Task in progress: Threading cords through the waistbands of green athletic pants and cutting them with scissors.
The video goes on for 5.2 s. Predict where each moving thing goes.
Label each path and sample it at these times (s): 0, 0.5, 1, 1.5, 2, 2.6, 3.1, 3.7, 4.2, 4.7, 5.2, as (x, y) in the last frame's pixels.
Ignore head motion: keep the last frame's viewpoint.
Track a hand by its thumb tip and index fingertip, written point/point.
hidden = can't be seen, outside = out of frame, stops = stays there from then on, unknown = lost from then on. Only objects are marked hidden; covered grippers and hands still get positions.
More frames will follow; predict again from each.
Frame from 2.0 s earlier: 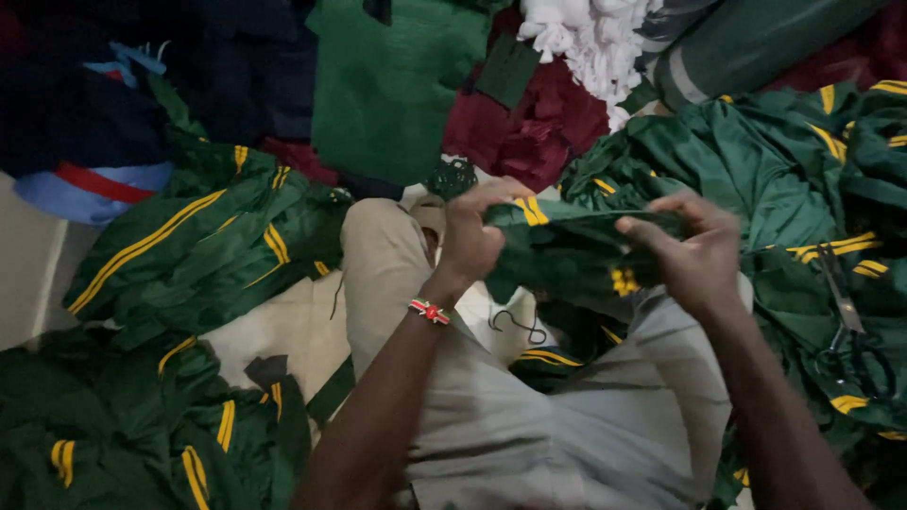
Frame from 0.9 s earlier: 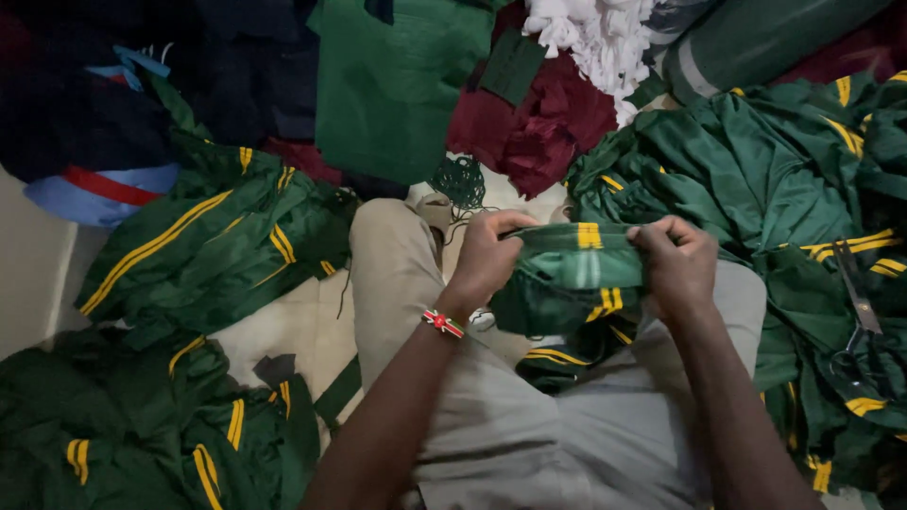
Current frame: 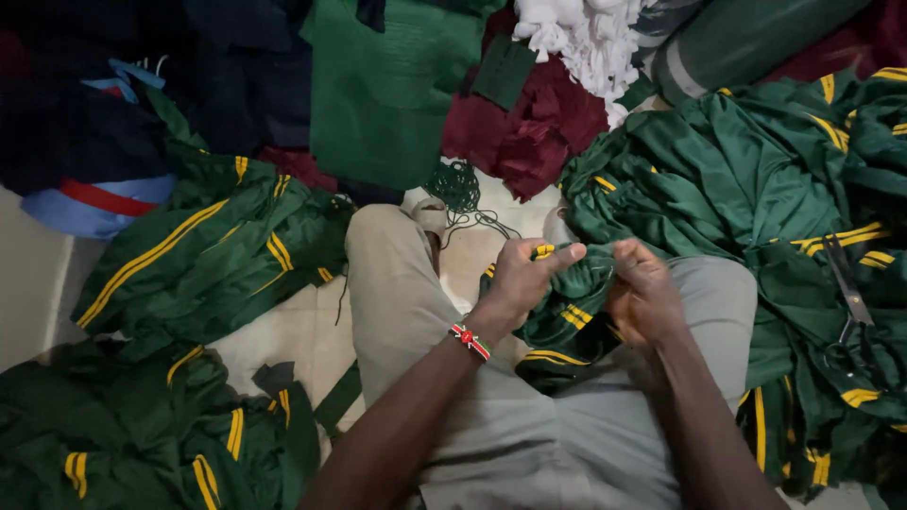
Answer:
green pants with yellow stripes: (574, 305) (590, 289) (599, 283) (574, 293) (572, 296) (565, 305) (550, 294) (539, 285) (566, 267) (580, 263) (604, 257)
thin metal threading tool: hidden hidden hidden hidden hidden hidden hidden hidden hidden (637, 237) (680, 197)
left hand: (581, 250)/(555, 274) (600, 257)/(571, 290) (585, 218)/(597, 225) (553, 235)/(567, 214) (561, 248)/(572, 242) (555, 259)/(563, 244) (560, 238)/(542, 198) (534, 222)/(541, 224) (580, 259)/(564, 228) (596, 284)/(569, 246) (612, 268)/(575, 275)
right hand: (618, 243)/(607, 261) (629, 261)/(634, 248) (588, 251)/(585, 188) (547, 242)/(553, 210) (603, 231)/(602, 235) (588, 246)/(606, 252) (585, 230)/(588, 242) (580, 236)/(566, 235) (607, 229)/(579, 221) (673, 202)/(644, 222) (656, 216)/(648, 212)

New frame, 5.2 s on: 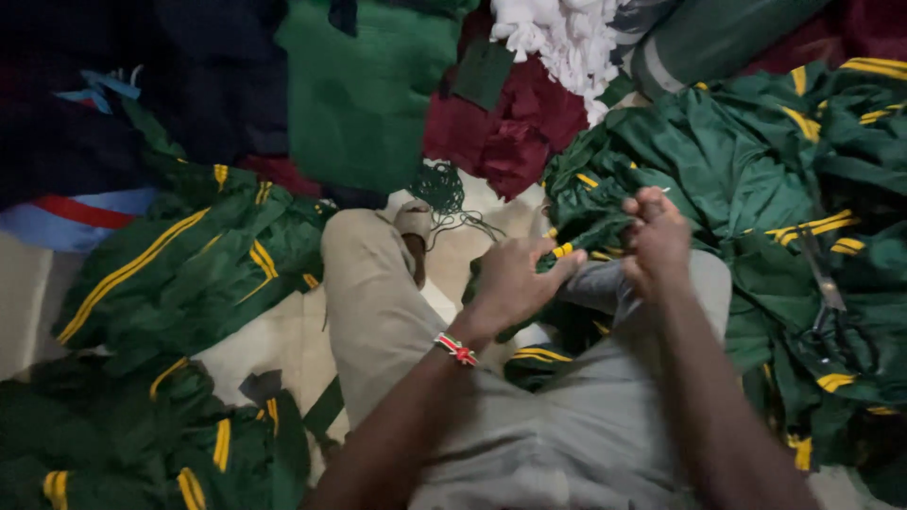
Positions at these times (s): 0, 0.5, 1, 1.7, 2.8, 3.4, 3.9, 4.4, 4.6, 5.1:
green pants with yellow stripes: (581, 255) (491, 266) (535, 245) (571, 274) (749, 327) (591, 333) (616, 304) (592, 307) stops
black-handled scissors: (830, 303) (830, 303) (830, 303) (830, 303) (830, 303) (848, 288) (847, 314) (674, 366) (615, 329) (686, 225)
dark green cord: (437, 190) (435, 184) (438, 195) (438, 195) (470, 182) (518, 177) (464, 189) (440, 206) (438, 210) (468, 188)
left hand: (589, 266)/(555, 273) (460, 204)/(449, 239) (544, 255)/(555, 246) (556, 249)/(545, 221) (657, 272)/(710, 258) (656, 277)/(638, 286) (580, 257)/(572, 272) (541, 235)/(543, 249) (541, 240)/(541, 254) (522, 236)/(525, 248)
right hand: (635, 213)/(628, 209) (752, 195)/(747, 205) (562, 238)/(594, 233) (601, 233)/(630, 237) unknown

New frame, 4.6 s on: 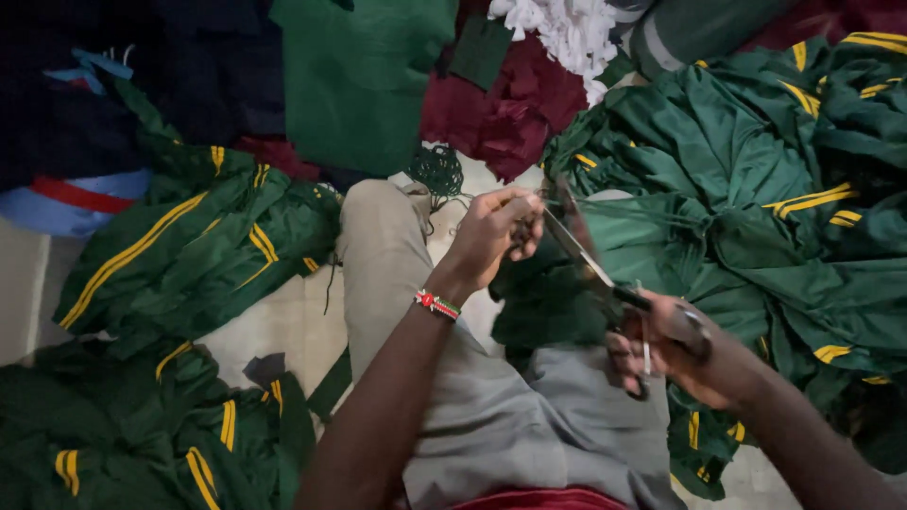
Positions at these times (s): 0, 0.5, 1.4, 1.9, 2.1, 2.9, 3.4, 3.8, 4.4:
green pants with yellow stripes: (588, 269) (588, 269) (588, 269) (629, 254) (542, 170) outside (158, 235) stops
black-handled scissors: (609, 286) (682, 186) (814, 242) stops
thin metal threading tool: hidden hidden hidden hidden hidden hidden (569, 197) (554, 217) (536, 214)
dark green cord: (435, 173) (465, 154) (500, 139) (434, 170) (438, 227) (408, 167) (421, 166) (436, 161) (443, 155)
left hand: (537, 202)/(538, 217) (518, 203)/(522, 214) (671, 221)/(679, 218) (648, 201)/(639, 197) (509, 103)/(497, 75) (340, 151)/(304, 108) (564, 237)/(557, 229) (542, 233)/(534, 234) (531, 204)/(532, 200)
right hand: (628, 292)/(616, 328) (654, 246)/(710, 238) (632, 260)/(654, 258) (547, 280)/(564, 291) (540, 282)/(564, 293) (555, 248)/(558, 265) (545, 197)/(558, 214) (574, 193)/(581, 194) (545, 201)/(546, 194)

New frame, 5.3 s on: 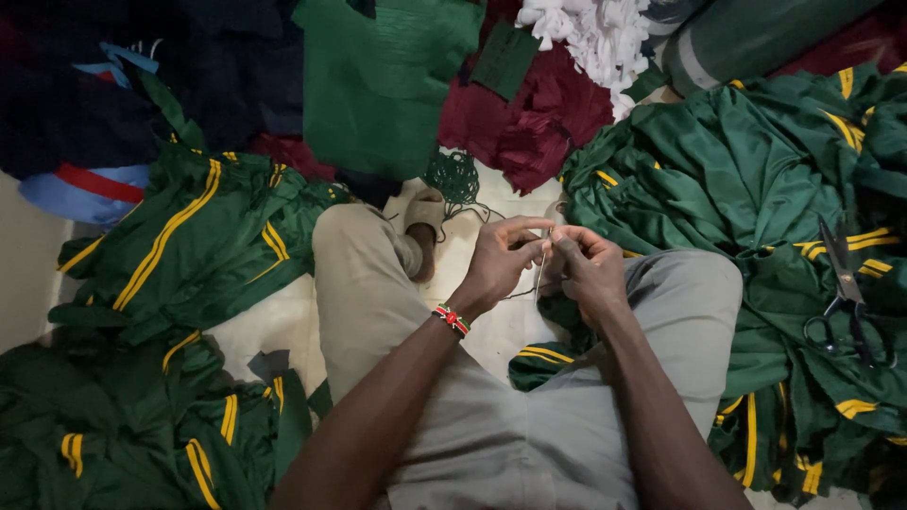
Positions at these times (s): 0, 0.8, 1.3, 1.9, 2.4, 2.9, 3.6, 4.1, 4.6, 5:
thin metal threading tool: (541, 266) (542, 258) (541, 256) (543, 258) (542, 259) (540, 260) (534, 253) (535, 251) (574, 259) (622, 251)
dark green cord: (452, 178) (449, 179) (448, 177) (451, 177) (451, 177) (450, 178) (451, 178) (456, 178) (469, 170) (488, 157)
left hand: (549, 243)/(552, 222) (548, 244)/(558, 223) (548, 244)/(546, 214) (545, 246)/(539, 218) (546, 244)/(537, 220) (540, 243)/(536, 222) (529, 233)/(538, 234) (548, 256)/(550, 245) (575, 261)/(580, 249) (616, 253)/(615, 227)
right hand: (546, 231)/(543, 234) (554, 237)/(551, 238) (555, 237)/(550, 232) (555, 241)/(556, 235) (550, 239)/(548, 243) (550, 239)/(550, 232) (538, 248)/(543, 243) (617, 212)/(647, 201) (614, 228)/(631, 209) (641, 234)/(628, 264)

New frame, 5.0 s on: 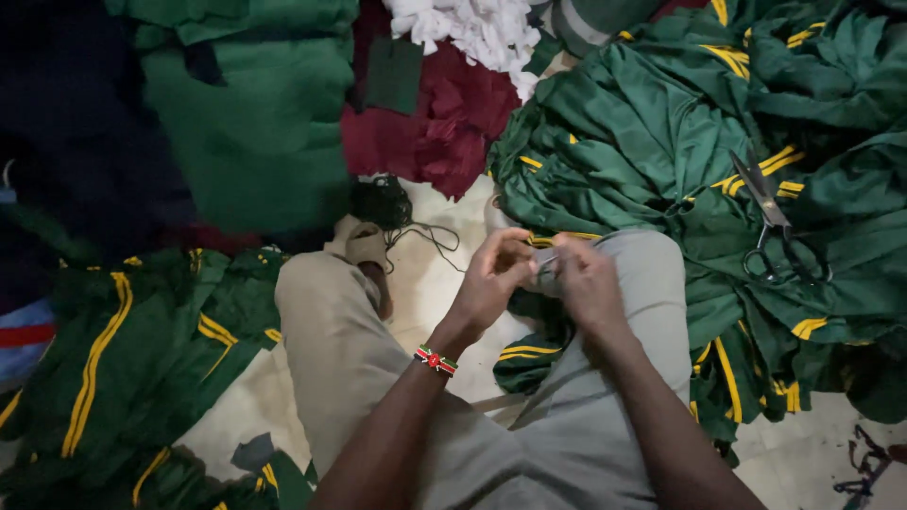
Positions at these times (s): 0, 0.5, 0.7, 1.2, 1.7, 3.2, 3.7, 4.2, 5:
green pants with yellow stripes: hidden hidden hidden hidden hidden (706, 139) (542, 145) (520, 205) (442, 267)
black-handled scissors: (774, 221) (774, 221) (774, 221) (765, 194) (766, 217) (804, 259) (822, 261) (789, 276) (789, 276)
thin metal threading tool: (546, 259) (659, 154) (732, 143) hidden hidden hidden hidden hidden (510, 236)
dark green cord: (383, 205) (386, 192) (384, 196) (380, 203) (383, 204) (427, 196) (408, 202) (381, 229) (420, 295)
left hand: (538, 267)/(531, 239) (566, 297)/(554, 286) (554, 283)/(545, 275) (554, 290)/(539, 286) (541, 301)/(526, 299) (412, 119)/(409, 103) (330, 23)/(344, 14) (527, 293)/(528, 231) (355, 222)/(331, 204)
right hand: (559, 236)/(557, 268) (675, 157)/(665, 183) (731, 156)/(740, 169) (763, 203)/(787, 204) (742, 232)/(780, 227) (805, 272)/(839, 282) (814, 274)/(842, 282) (668, 227)/(624, 211) (489, 274)/(529, 282)

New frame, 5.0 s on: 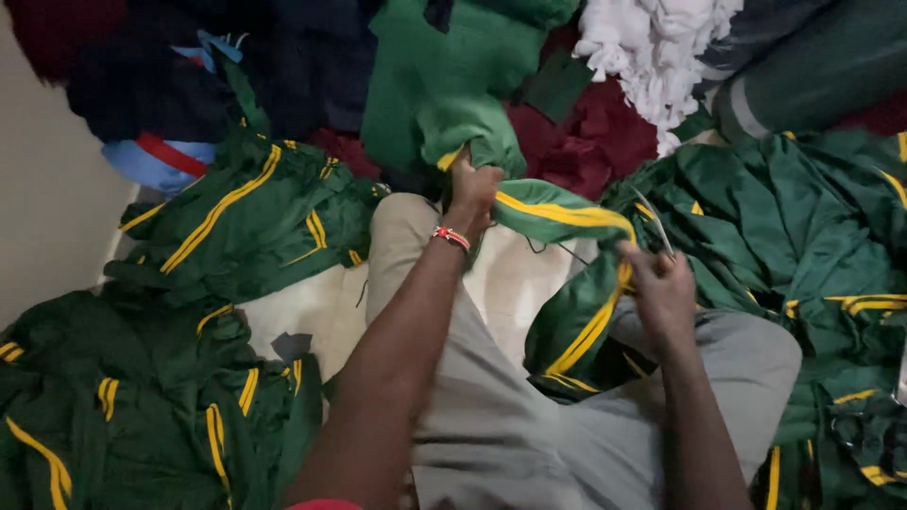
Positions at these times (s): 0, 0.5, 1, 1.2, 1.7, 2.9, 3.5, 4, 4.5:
green pants with yellow stripes: (567, 234) (537, 184) (594, 286) (587, 281) (572, 281) (543, 292) (547, 293) (540, 298) (538, 307)
thin metal threading tool: (655, 224) hidden hidden hidden (691, 230) (605, 258) (606, 259) (596, 266) hidden
dark green cord: (546, 244) (489, 173) (504, 186) (506, 184) (505, 191) stops
left hand: (505, 170)/(490, 148) (551, 226)/(552, 229) (608, 282)/(589, 249) (599, 303)/(597, 248) (552, 259)/(573, 252) (568, 258)/(590, 240) (571, 268)/(592, 252) (569, 268)/(589, 258) (584, 281)/(595, 265)
right hand: (621, 247)/(647, 274) (644, 237)/(656, 257) (626, 252)/(640, 268) (618, 246)/(645, 259) (599, 275)/(655, 239) (642, 245)/(639, 292) (635, 249)/(650, 294) (620, 256)/(641, 297) (592, 264)/(576, 247)

